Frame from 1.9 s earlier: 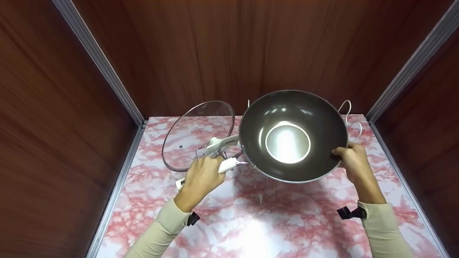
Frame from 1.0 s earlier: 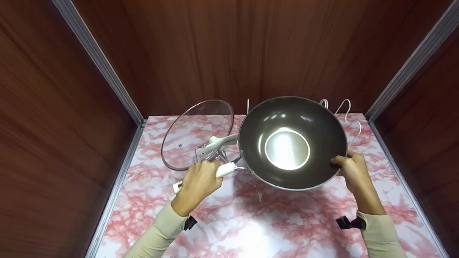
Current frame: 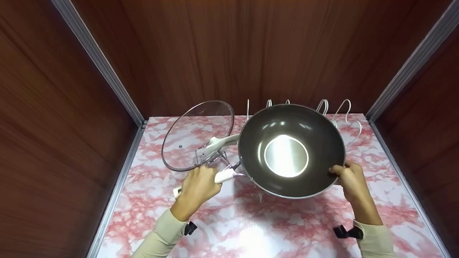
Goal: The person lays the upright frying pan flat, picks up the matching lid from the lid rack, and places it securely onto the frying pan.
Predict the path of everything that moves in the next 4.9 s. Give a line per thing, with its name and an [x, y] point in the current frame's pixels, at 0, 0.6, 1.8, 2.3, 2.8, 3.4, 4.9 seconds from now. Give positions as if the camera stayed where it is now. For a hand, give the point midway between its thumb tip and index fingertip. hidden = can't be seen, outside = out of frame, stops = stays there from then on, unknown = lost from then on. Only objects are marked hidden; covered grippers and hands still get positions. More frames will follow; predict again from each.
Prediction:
dark frying pan with white handle: [291, 151] [292, 155] [294, 164] [294, 169] [294, 173] [293, 177] [288, 184]
left hand: [216, 179] [216, 183] [218, 189] [219, 191] [220, 195] [221, 197] [220, 204]
right hand: [333, 163] [333, 168] [334, 179] [333, 184] [332, 188] [332, 192] [325, 200]

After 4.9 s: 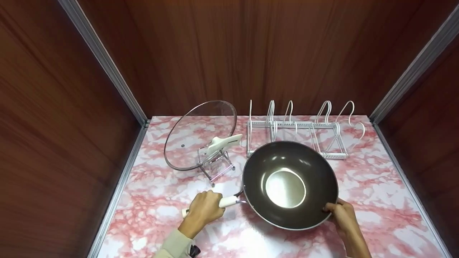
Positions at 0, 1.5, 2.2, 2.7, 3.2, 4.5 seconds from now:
left hand: [221, 204] [221, 209] [222, 208] [223, 208] [223, 209] [226, 195]
right hand: [326, 201] [323, 204] [324, 204] [324, 204] [325, 202] [334, 186]

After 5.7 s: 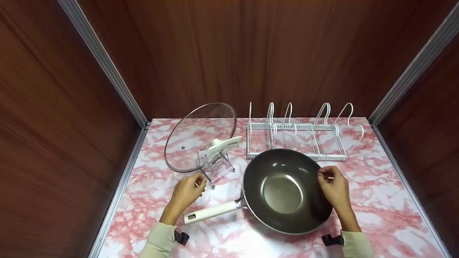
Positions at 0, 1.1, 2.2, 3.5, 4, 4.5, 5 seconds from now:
left hand: [210, 179] [208, 170] [205, 165] [214, 158] [217, 160] stops
right hand: [323, 171] [301, 156] [275, 151] [253, 144] [246, 144] [239, 143] [235, 142]

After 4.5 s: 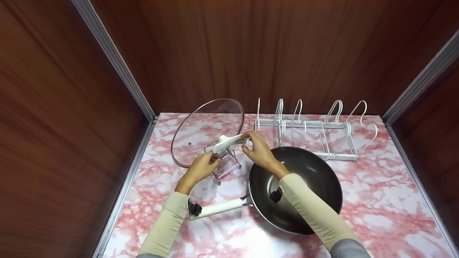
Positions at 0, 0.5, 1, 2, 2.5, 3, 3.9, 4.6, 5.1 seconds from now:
right hand: [246, 140] [242, 138] [237, 138] [234, 139] [233, 141] stops

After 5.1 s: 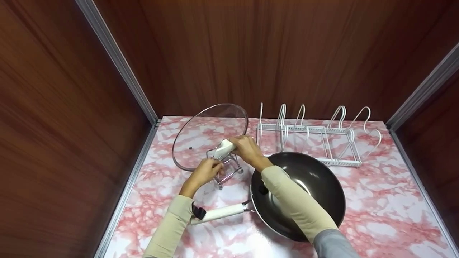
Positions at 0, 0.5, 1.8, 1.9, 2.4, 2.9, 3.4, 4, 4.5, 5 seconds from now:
glass lid with white handle: [210, 138] [210, 137] [210, 133] [210, 133] [211, 129] [213, 126] [215, 125] [217, 122] [220, 119] [227, 116]
right hand: [234, 146] [234, 146] [233, 142] [234, 142] [235, 139] [236, 136] [239, 135] [241, 134] [244, 132] [255, 130]

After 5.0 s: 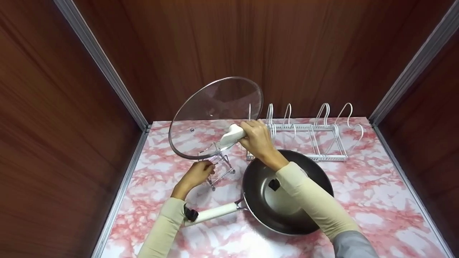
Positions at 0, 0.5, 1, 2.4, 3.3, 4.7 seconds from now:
glass lid with white handle: [216, 118] [220, 118] [224, 121] [236, 125] [246, 129] [254, 139]
left hand: [218, 166] [217, 166] [211, 169] [229, 209] [225, 214] [225, 215]
right hand: [244, 131] [248, 132] [254, 134] [264, 138] [271, 140] [282, 146]

